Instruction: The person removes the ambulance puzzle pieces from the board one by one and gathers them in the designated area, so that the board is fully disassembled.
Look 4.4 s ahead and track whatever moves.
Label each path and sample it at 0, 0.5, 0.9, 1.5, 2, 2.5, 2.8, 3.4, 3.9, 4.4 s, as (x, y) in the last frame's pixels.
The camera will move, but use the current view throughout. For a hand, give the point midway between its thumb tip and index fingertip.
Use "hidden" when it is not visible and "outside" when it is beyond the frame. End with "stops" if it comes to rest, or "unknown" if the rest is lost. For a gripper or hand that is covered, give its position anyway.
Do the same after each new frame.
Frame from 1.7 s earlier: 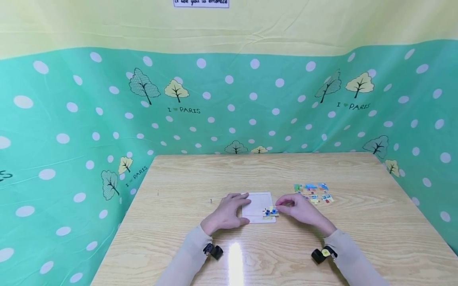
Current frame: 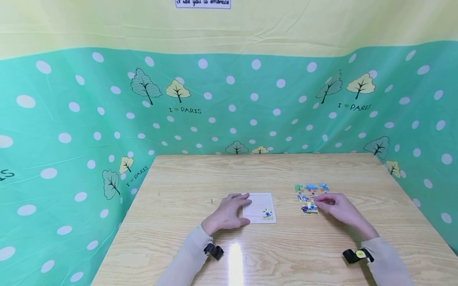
right hand: (314, 205) (322, 206) (322, 209) (321, 211) (311, 209) (298, 209) (289, 212) (270, 214) (265, 215) (265, 215)

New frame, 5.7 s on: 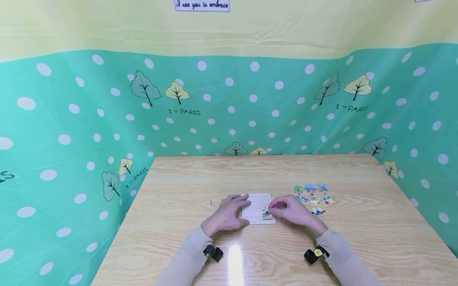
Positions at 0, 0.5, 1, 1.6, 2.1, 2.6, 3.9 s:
yellow corner puzzle piece with blue wheel: (267, 214) (273, 212) (280, 212) (292, 211) (303, 210) (319, 207) (331, 211)
right hand: (267, 212) (272, 210) (279, 209) (292, 209) (303, 206) (321, 204) (335, 212)

